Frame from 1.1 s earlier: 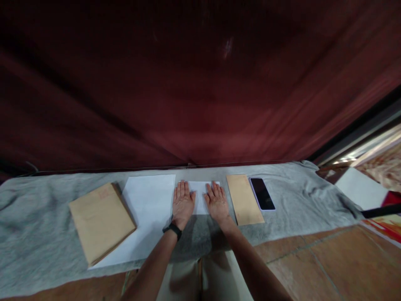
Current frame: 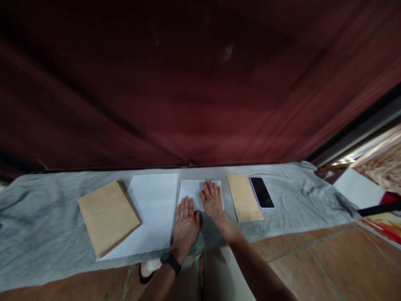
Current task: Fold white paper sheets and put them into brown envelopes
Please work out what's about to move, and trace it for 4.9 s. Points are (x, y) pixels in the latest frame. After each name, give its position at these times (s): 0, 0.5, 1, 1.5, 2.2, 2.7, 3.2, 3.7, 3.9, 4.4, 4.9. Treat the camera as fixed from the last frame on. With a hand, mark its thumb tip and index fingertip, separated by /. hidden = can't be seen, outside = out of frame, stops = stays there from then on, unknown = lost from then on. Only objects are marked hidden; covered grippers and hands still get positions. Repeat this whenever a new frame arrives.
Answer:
folded white paper sheet: (201, 196) (201, 195) (202, 196) (204, 193) (206, 203) stops
left hand: (196, 214)/(192, 200) (196, 213)/(191, 200) (200, 213)/(193, 200) (189, 209)/(181, 196) (195, 220)/(195, 211) (204, 231)/(205, 218) (204, 229)/(204, 219) (203, 225)/(205, 214) (210, 217)/(210, 204) (198, 199)/(197, 189) (196, 230)/(205, 219)
right hand: (202, 195)/(203, 185) (213, 188)/(214, 180) (216, 184)/(213, 182) (222, 194)/(224, 197) (222, 215)/(222, 213) (231, 215)/(230, 205) (238, 213)/(237, 203) (221, 215)/(218, 203) (212, 220)/(209, 208) stops

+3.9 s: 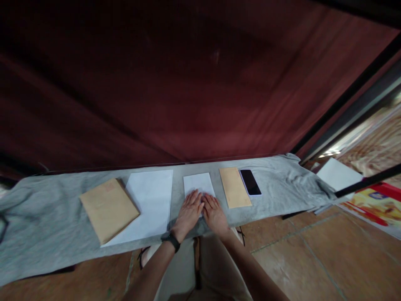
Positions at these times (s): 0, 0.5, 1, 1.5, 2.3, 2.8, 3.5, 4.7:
left hand: (202, 205)/(202, 195) (191, 191)/(190, 183) (191, 218)/(199, 209) (186, 219)/(195, 210) (184, 211)/(184, 213) (183, 202)/(183, 205) (184, 199)/(183, 201) (184, 194)/(182, 195)
right hand: (204, 208)/(201, 198) (203, 210)/(202, 198) (205, 209)/(202, 199) (204, 216)/(202, 204) (214, 209)/(212, 212) (213, 201)/(212, 202) (212, 199)/(213, 193) (211, 194)/(213, 190)

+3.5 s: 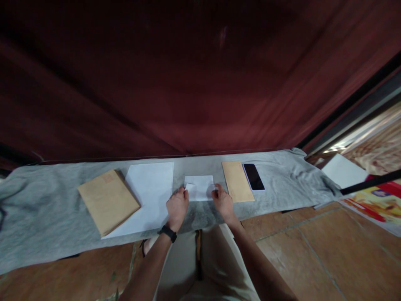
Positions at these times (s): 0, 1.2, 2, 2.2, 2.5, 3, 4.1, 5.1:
folded white paper sheet: (199, 188) (200, 187) (200, 192) (201, 197) (201, 197) (201, 198) (201, 195) (200, 188)
left hand: (186, 193)/(184, 194) (186, 188)/(183, 189) (187, 207)/(189, 205) (184, 215)/(194, 208) (182, 218)/(195, 206) (182, 223)/(195, 206) (186, 211)/(194, 203) (185, 192)/(186, 194)
right hand: (215, 193)/(215, 187) (214, 188)/(216, 184) (222, 184)/(213, 186) (203, 194)/(199, 191) (191, 199)/(187, 190) (192, 191)/(190, 181) (222, 204)/(211, 198) (213, 188)/(215, 192)

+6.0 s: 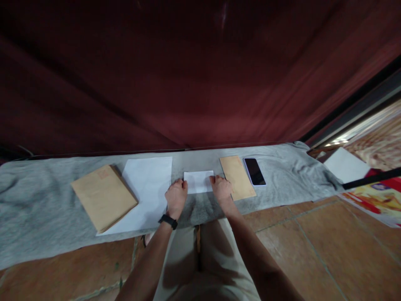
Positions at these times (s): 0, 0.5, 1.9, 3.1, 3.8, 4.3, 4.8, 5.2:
left hand: (185, 183)/(183, 186) (185, 182)/(182, 185) (197, 191)/(202, 183) (196, 194)/(199, 182) (197, 192)/(197, 181) (196, 184)/(192, 174) stops
right hand: (212, 178)/(217, 182) (214, 178)/(217, 180) (202, 188)/(201, 178) (201, 188)/(198, 180) (201, 190)/(199, 180) (200, 189)/(199, 180) (199, 184)/(198, 176) (199, 183)/(200, 174)

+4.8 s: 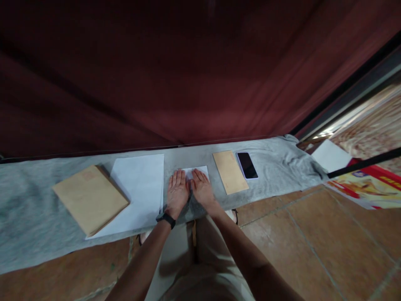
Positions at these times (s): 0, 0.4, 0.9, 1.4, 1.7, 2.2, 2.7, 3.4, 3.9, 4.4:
folded white paper sheet: (194, 178) (192, 178) (192, 179) (193, 178) (193, 179) (193, 179) (192, 169) (191, 181) stops
left hand: (187, 183)/(184, 172) (188, 183)/(184, 172) (186, 184)/(182, 173) (181, 192)/(178, 181) (188, 201)/(186, 189) (182, 185)/(182, 184) (186, 174)/(184, 176) unknown
right hand: (192, 181)/(191, 173) (192, 179)/(193, 171) (198, 181)/(201, 170) (199, 181)/(202, 170) (199, 180)/(202, 170) (199, 181)/(202, 170) (194, 180)/(191, 171) (199, 191)/(194, 193) (196, 192)/(194, 182) (196, 193)/(194, 182)

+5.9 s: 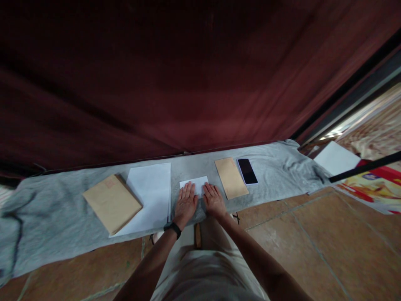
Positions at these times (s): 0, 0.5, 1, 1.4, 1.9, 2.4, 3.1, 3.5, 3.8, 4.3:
left hand: (196, 197)/(194, 185) (209, 191)/(210, 184) (197, 192)/(197, 181) (190, 204)/(190, 193) (190, 213)/(188, 200) (198, 212)/(196, 200) (195, 214)/(194, 200) (196, 212)/(194, 200) (208, 198)/(207, 189) (191, 204)/(188, 195)
right hand: (204, 197)/(202, 187) (206, 202)/(204, 192) (206, 201)/(204, 191) (205, 202)/(202, 192) (205, 206)/(203, 196) (209, 205)/(207, 195) (204, 187)/(204, 179) (205, 203)/(204, 192) stops

